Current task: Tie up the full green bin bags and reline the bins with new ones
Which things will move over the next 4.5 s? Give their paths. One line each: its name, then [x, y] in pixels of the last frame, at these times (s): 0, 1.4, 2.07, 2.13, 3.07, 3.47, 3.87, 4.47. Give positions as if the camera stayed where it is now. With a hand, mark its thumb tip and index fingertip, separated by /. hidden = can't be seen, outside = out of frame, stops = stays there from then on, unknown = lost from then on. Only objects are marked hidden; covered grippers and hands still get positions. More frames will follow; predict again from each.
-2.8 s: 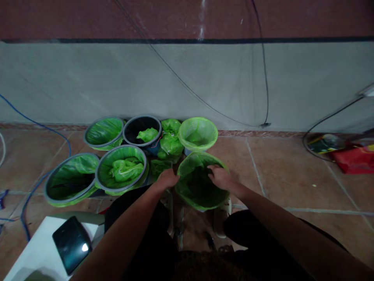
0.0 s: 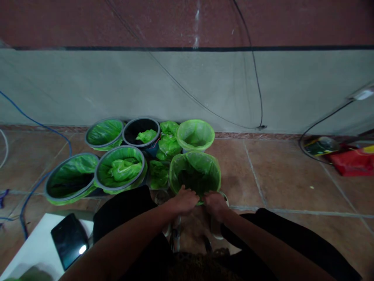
left hand: [191, 205]/[194, 202] [179, 188]/[187, 187] [182, 191]/[183, 193] [182, 191]/[185, 191] [191, 197]/[191, 198] [179, 190]/[182, 190] [192, 199]/[192, 199] [191, 198]/[191, 199]
right hand: [206, 203]/[205, 205] [208, 197]/[205, 194] [207, 193]/[207, 194] [207, 192]/[207, 192] unknown

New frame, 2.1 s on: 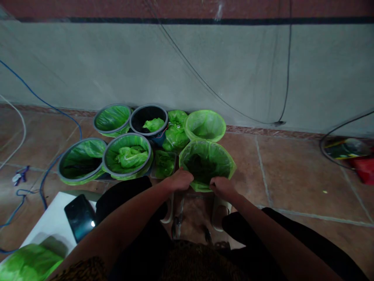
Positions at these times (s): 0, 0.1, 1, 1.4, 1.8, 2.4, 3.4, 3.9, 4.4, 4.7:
bin with green liner: [207, 165] [207, 165] [208, 167] [202, 166] [202, 165] [202, 165] [213, 174] stops
left hand: [186, 184]/[188, 185] [187, 183]/[190, 184] [195, 190]/[195, 191] [184, 182]/[187, 182] [197, 192]/[197, 192] [196, 191]/[195, 192] [190, 178]/[199, 174] [195, 195]/[195, 196] [194, 193]/[194, 194] [193, 192]/[193, 194]

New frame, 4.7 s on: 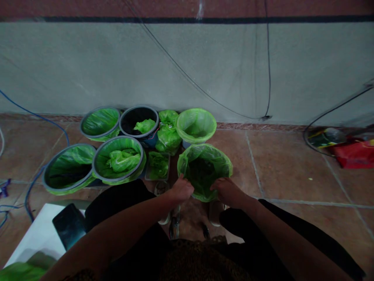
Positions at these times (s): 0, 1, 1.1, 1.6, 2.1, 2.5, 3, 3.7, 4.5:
bin with green liner: [205, 171] [201, 167] [201, 167] [201, 167] [201, 166] [198, 170] stops
left hand: [188, 191]/[188, 192] [193, 188]/[196, 187] [191, 187]/[194, 185] [201, 192]/[200, 191] [198, 195]/[198, 194] [181, 184]/[180, 188] [192, 195]/[193, 194] [190, 193]/[192, 190] [192, 197]/[191, 198]
right hand: [221, 193]/[212, 192] [222, 186]/[221, 187] [222, 186]/[221, 188] [216, 184]/[212, 187] [210, 193]/[209, 194] [209, 200]/[201, 185] [216, 190]/[215, 192] [216, 183]/[210, 182] [212, 192]/[205, 189]

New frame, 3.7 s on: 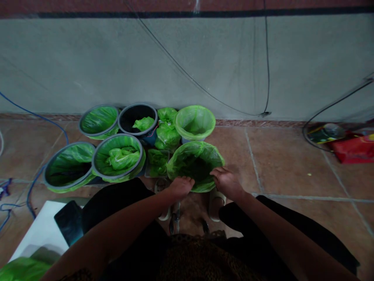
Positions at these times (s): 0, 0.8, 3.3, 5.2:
bin with green liner: [196, 165] [195, 166] [244, 115] [237, 121]
left hand: [189, 189]/[192, 186] [191, 194]/[191, 194] [197, 135]/[198, 140] [153, 135]/[153, 135]
right hand: [215, 179]/[209, 178] [211, 188]/[204, 185] [246, 131]/[243, 135] [188, 162]/[189, 164]

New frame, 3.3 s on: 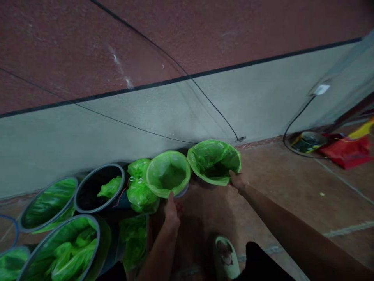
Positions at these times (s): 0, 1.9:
bin with green liner: [214, 162] [208, 171]
left hand: [172, 192]/[177, 197] [111, 215]/[109, 217]
right hand: [228, 170]/[227, 176] [167, 241]/[169, 242]

